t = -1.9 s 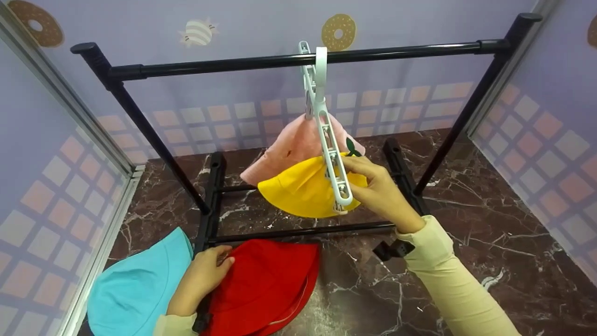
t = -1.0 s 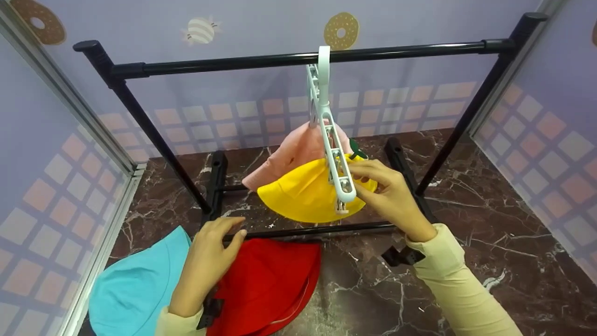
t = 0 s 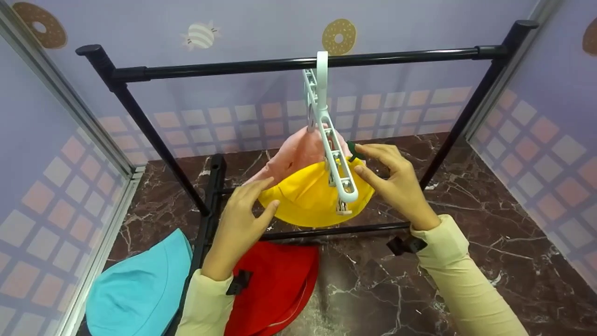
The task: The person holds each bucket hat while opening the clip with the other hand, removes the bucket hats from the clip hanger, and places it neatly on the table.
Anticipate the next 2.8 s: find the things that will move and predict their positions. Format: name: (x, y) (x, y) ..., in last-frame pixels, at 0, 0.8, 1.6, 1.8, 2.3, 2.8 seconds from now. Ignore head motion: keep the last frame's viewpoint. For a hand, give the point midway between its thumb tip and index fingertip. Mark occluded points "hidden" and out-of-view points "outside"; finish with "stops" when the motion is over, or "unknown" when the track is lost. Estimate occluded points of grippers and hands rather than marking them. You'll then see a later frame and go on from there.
left hand: (274, 187) (291, 178) (302, 174) (303, 173) (309, 169) unknown
right hand: (353, 155) (343, 145) (334, 145) (332, 145) (328, 146) unknown

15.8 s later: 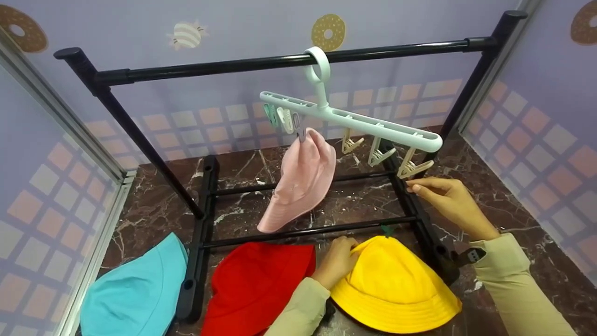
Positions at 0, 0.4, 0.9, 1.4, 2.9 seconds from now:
left hand: (357, 246) (356, 249) (354, 248) (354, 239) (294, 169)
right hand: (407, 182) (406, 182) (402, 179) (393, 174) (353, 148)

